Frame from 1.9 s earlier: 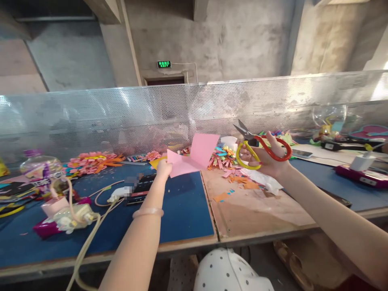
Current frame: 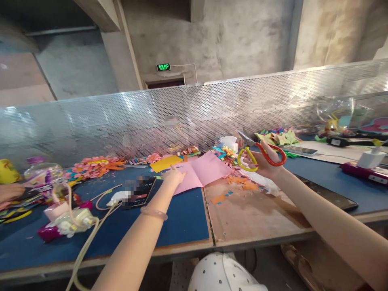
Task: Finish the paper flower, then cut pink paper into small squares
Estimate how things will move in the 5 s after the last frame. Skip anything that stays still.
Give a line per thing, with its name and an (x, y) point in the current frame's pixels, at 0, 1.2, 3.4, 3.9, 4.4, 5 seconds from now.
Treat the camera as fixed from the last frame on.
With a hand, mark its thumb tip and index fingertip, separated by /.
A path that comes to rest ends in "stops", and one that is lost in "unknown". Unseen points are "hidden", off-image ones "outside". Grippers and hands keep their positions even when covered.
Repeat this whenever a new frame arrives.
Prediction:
pink paper sheet: (199, 172) (198, 173) (178, 140) (174, 131) (172, 128) (185, 126)
scissors with red and yellow handles: (256, 150) (253, 156) hidden hidden hidden (218, 169)
left hand: (186, 172)/(171, 167) (179, 169)/(172, 162) (165, 153)/(161, 150) (160, 149)/(154, 146) (157, 148)/(151, 146) (167, 147)/(161, 143)

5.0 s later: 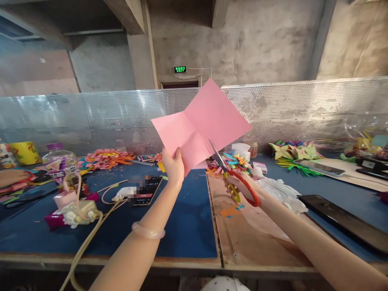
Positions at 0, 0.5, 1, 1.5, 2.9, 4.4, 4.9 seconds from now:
pink paper sheet: (200, 128) (191, 131) (198, 132) (199, 135) stops
right hand: (225, 180)/(227, 182) (226, 180)/(227, 182) (228, 179)/(226, 184) (228, 181)/(225, 186) (227, 183)/(224, 189) (225, 183)/(232, 192) (226, 182)/(233, 191)

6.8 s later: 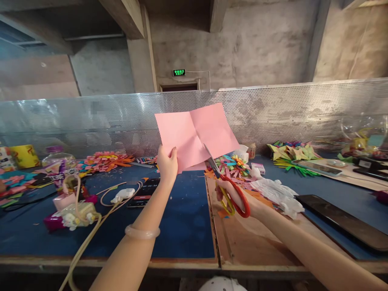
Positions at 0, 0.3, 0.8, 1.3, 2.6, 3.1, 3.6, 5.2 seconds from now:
pink paper sheet: (196, 136) (199, 136) (202, 136) (210, 141) (212, 141) stops
left hand: (176, 147)/(171, 142) (178, 148)/(173, 143) (179, 148)/(175, 144) (187, 150)/(182, 146) stops
right hand: (217, 180)/(221, 193) (216, 179)/(219, 192) (219, 178)/(218, 190) (221, 175)/(220, 188) (221, 176)/(223, 185) unknown

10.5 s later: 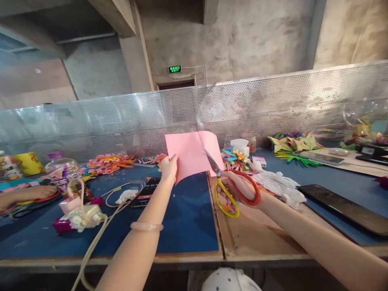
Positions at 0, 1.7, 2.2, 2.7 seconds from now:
pink paper sheet: (194, 154) (211, 151) (209, 152) (200, 153)
left hand: (177, 155)/(178, 158) (187, 151)/(185, 160) (187, 151)/(187, 158) (187, 151)/(187, 157)
right hand: (221, 173)/(221, 193) (223, 170)/(225, 180) unknown

